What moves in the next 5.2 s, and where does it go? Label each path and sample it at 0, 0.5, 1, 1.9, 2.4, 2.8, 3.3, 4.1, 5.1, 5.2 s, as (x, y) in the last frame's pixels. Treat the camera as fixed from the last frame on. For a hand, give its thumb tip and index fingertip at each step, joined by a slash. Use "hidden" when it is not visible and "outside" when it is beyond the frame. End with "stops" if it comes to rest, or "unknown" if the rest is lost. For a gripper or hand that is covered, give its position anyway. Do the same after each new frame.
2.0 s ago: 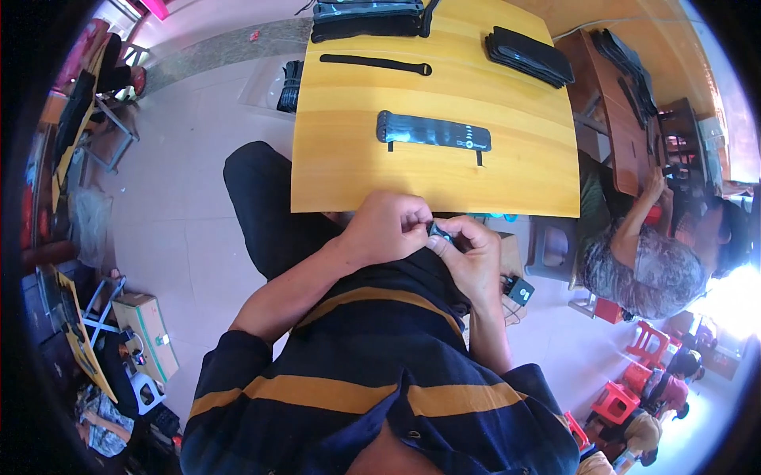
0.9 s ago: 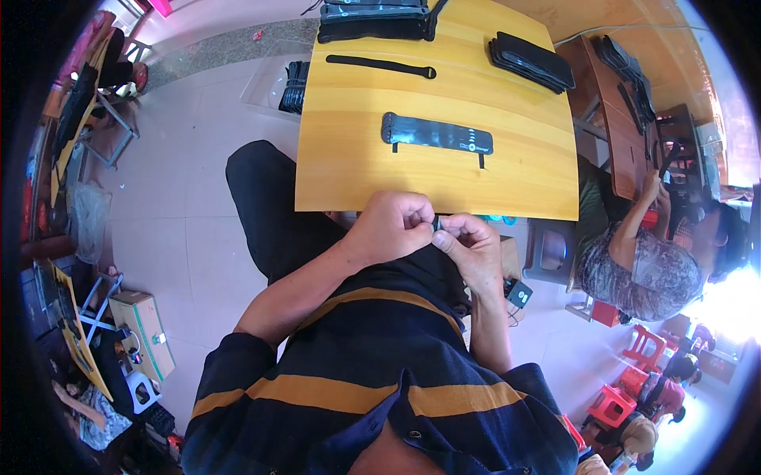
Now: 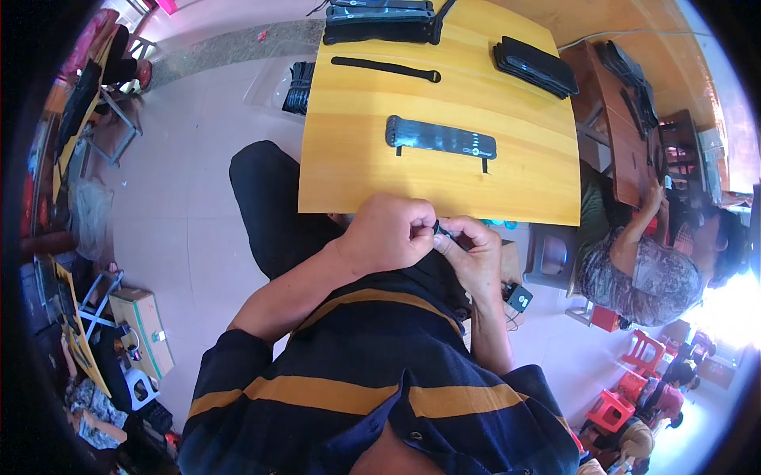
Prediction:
black velcro strap with buckle: (439, 228) (440, 229) (437, 229) (441, 222) (440, 231) (434, 226) (429, 235) (536, 204) (426, 177) (424, 177)
black velcro strap with buckle: hidden hidden hidden hidden hidden hidden hidden (261, 154) (359, 53) (342, 46)
left hand: (425, 233)/(422, 230) (430, 232)/(420, 233) (430, 233)/(419, 236) (436, 231)/(424, 232) (437, 251)/(420, 244) (429, 242)/(413, 242) (430, 249)/(415, 249) (202, 151)/(204, 176) (333, 32)/(321, 54) (336, 32)/(319, 52)
right hand: (432, 238)/(439, 226) (436, 237)/(436, 223) (440, 233)/(436, 221) (439, 225)/(437, 224) (442, 238)/(446, 243) (440, 232)/(441, 237) (436, 234)/(437, 246) (589, 227)/(571, 236) (490, 177)/(475, 194) (488, 177)/(473, 194)

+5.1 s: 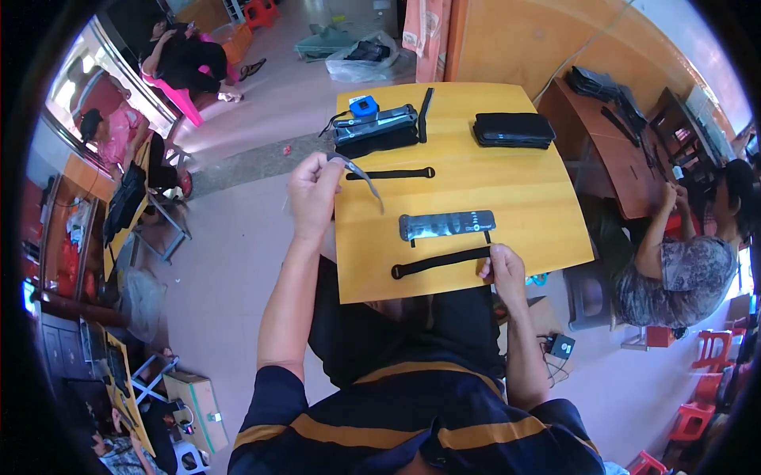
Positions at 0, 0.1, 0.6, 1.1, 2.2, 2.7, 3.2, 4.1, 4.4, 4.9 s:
black velcro strap with buckle: (442, 259) (440, 259) (438, 263) (457, 265) (464, 299) (469, 289) (470, 290) (464, 286) (459, 284) (452, 283)
black velcro strap with buckle: (360, 173) (347, 169) (374, 198) (388, 193) stops
left hand: (337, 160)/(333, 180) (340, 159)/(331, 178) (424, 193)/(416, 194) (461, 269)/(459, 252) (465, 289)/(465, 282) (459, 292)/(460, 293) (460, 294)/(461, 295) (455, 291)/(455, 292) (448, 290)/(450, 289) (443, 285)/(445, 285)
right hand: (496, 245)/(487, 263) (494, 245)/(486, 264) (490, 247)/(482, 267) (490, 251)/(481, 271) (471, 296)/(475, 279) (465, 299)/(472, 279) (464, 302)/(470, 281) (459, 298)/(464, 280) (455, 293)/(460, 277) (449, 292)/(455, 277)

